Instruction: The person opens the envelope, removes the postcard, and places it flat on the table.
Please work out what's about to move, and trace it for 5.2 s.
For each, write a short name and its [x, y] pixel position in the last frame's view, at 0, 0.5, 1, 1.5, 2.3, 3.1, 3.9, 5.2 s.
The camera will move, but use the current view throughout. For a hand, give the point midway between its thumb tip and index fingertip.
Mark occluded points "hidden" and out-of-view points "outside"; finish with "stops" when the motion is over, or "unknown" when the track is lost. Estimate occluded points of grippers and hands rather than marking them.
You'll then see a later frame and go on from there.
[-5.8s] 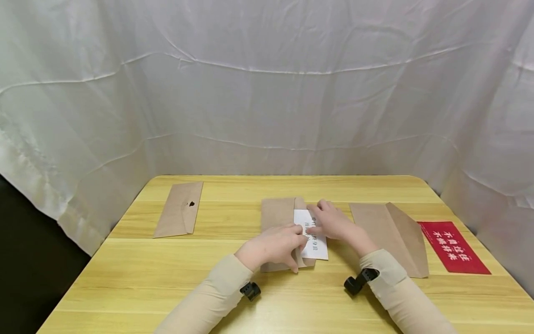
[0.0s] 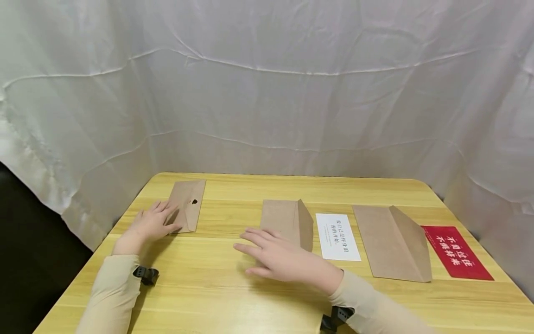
brown paper envelope with heart clasp: [184, 206] [184, 206] [185, 210] [185, 220] [185, 230] [185, 229] [185, 229] [190, 229]
left hand: [183, 213] [180, 221] [179, 226] [177, 238] [180, 246] stops
right hand: [242, 258] [220, 245] [205, 241] unknown

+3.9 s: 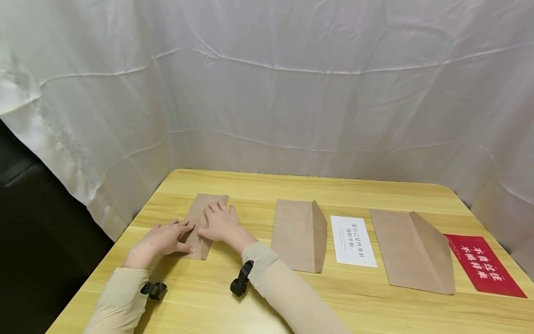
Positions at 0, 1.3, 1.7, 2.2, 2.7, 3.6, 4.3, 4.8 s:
left hand: [197, 237] [197, 238] [204, 239] [212, 236] [213, 235] [209, 234] [208, 227] [209, 226]
right hand: [202, 218] [223, 229] [223, 229] unknown

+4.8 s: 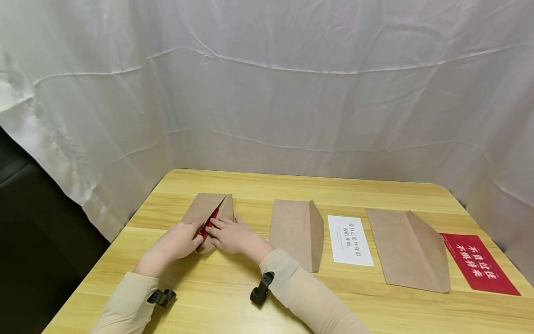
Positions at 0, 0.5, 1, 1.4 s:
red postcard with white characters: [209, 223] [212, 224] [216, 222] [220, 222]
right hand: [209, 234] [214, 230] [223, 227] [230, 229]

